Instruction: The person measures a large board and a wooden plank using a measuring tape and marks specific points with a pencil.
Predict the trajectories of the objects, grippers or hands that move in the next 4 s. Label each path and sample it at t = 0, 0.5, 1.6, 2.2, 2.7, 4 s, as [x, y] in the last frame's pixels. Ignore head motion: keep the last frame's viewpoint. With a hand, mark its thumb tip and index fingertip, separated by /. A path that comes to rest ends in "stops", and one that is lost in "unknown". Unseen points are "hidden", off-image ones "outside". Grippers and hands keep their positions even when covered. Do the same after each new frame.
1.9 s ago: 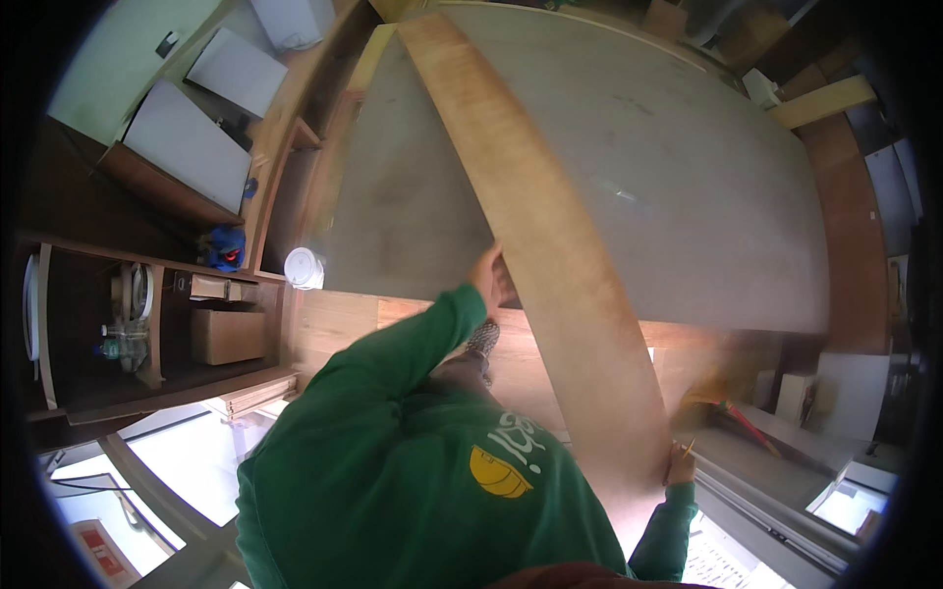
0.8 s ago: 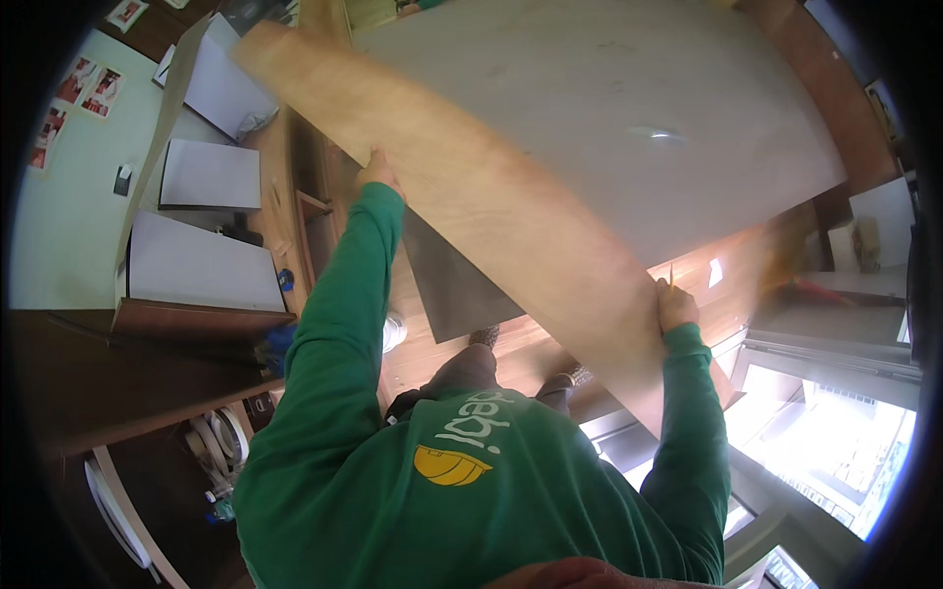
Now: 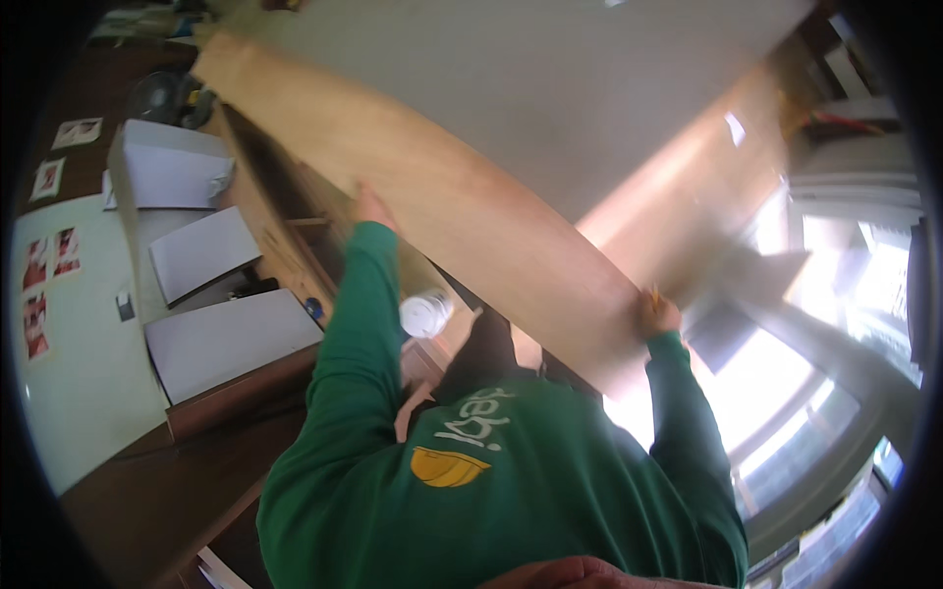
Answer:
long wooden plank: [442, 199] [453, 178] [457, 204] [459, 181] [530, 144] [567, 151]
yellow pencil: [656, 297] [661, 327] [660, 339] [666, 338] [716, 313] [730, 279]
left hand: [358, 178]/[369, 183] [403, 176]/[405, 191] [409, 183]/[420, 187] [413, 175]/[421, 180] [473, 132]/[475, 145] [493, 116]/[455, 113]
right hand: [644, 290]/[648, 301] [654, 317]/[655, 328] [643, 334]/[646, 346] [661, 325]/[657, 346] [711, 301]/[702, 322] [723, 267]/[716, 293]

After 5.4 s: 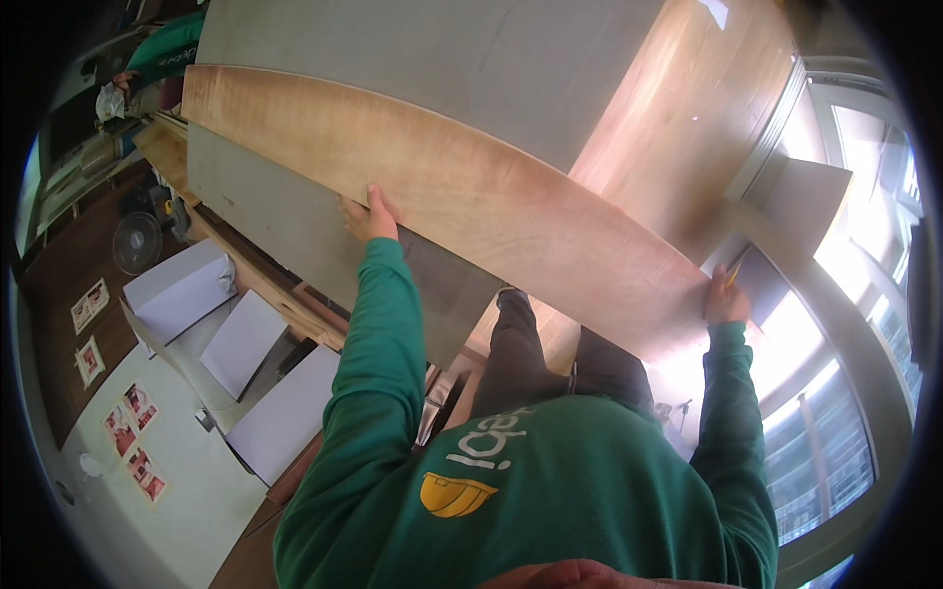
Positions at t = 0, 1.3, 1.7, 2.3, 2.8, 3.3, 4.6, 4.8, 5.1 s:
long wooden plank: [464, 191] [436, 168] [448, 166] [333, 194] [305, 190] [288, 136] [247, 108] [236, 101] [229, 93]
yellow pencil: [732, 275] [722, 241] [673, 224] [542, 438] [482, 389] hidden [319, 90] [314, 91] [311, 94]
right hand: [719, 266]/[718, 291] [700, 229]/[695, 226] [650, 219]/[645, 224] [530, 436]/[541, 435] [467, 388]/[482, 390] [378, 383]/[395, 384] [320, 78]/[327, 64] stops

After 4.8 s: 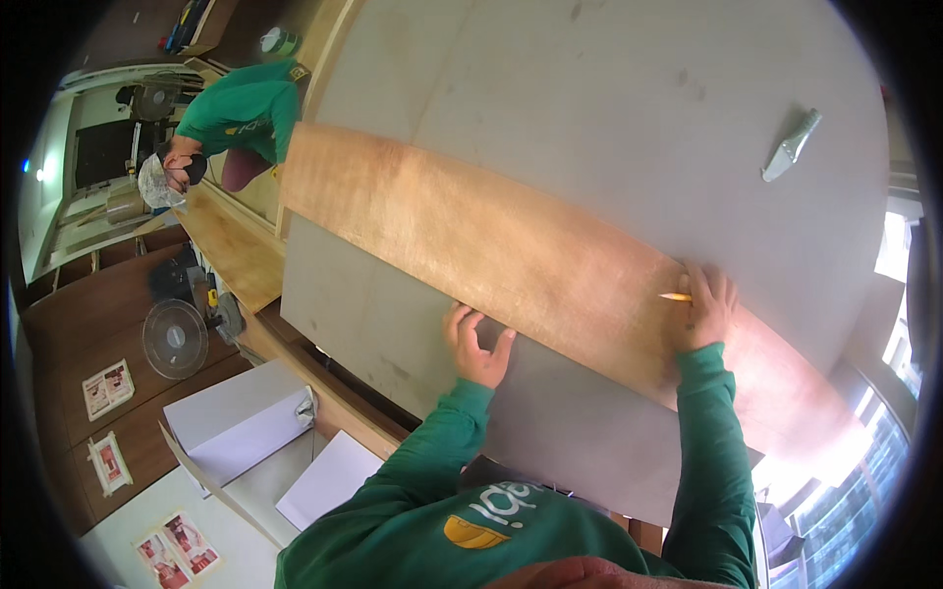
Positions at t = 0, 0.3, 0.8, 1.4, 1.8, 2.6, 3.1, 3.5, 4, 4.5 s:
long wooden plank: [557, 268] [541, 248] [531, 253] [542, 238] [542, 238] [538, 245] [522, 244] [498, 231] stops
yellow pencil: [678, 296] [683, 302] [689, 299] [691, 297] [691, 298] [615, 216] [559, 168] [538, 199] stops
left hand: [510, 331]/[481, 313] [510, 329]/[449, 295] unknown
right hand: [689, 282]/[692, 264] [693, 282]/[693, 264] [696, 278]/[697, 265] [699, 275]/[699, 264] [699, 275]/[700, 264] [712, 248]/[707, 246] [545, 157]/[535, 149] [543, 193]/[511, 186] [535, 200]/[507, 193] [533, 194]/[512, 188]

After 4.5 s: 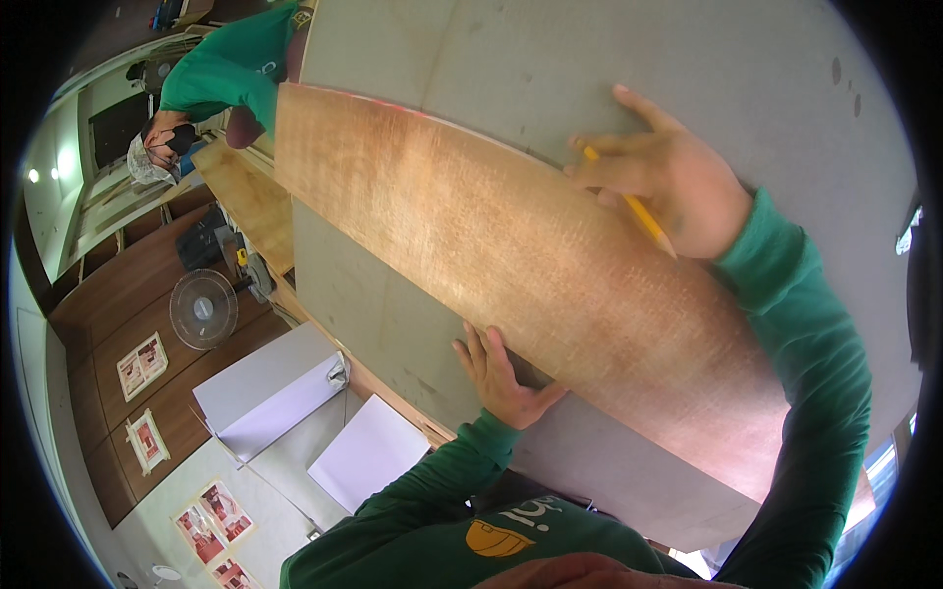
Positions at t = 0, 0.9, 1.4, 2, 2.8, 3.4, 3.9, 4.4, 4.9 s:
long wooden plank: [557, 280] [555, 281] [633, 360] [731, 415] [736, 401] [754, 415] [766, 436] stops
yellow pencil: [634, 203] [630, 206] [553, 177] [812, 334] [781, 548] [781, 539] stops
right hand: [626, 192]/[591, 179] [622, 195]/[585, 180] [558, 216]/[535, 180] [810, 326]/[826, 309] [800, 533]/[801, 523] [797, 513]/[794, 497] [797, 518]/[795, 501] stops

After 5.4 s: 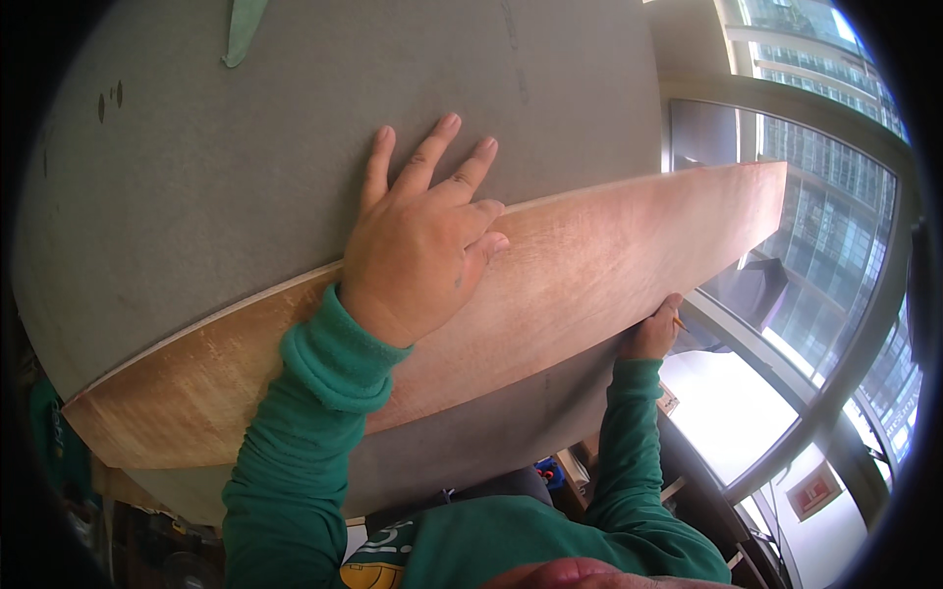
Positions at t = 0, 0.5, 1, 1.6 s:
long wooden plank: [471, 314] [449, 335] [308, 328] [309, 332]
left hand: [498, 238]/[496, 213] [504, 237]/[503, 205] [523, 211]/[508, 205] [526, 201]/[512, 199]
right hand: [680, 296]/[658, 284] [644, 293]/[661, 281] [662, 273]/[677, 276] [667, 273]/[677, 279]

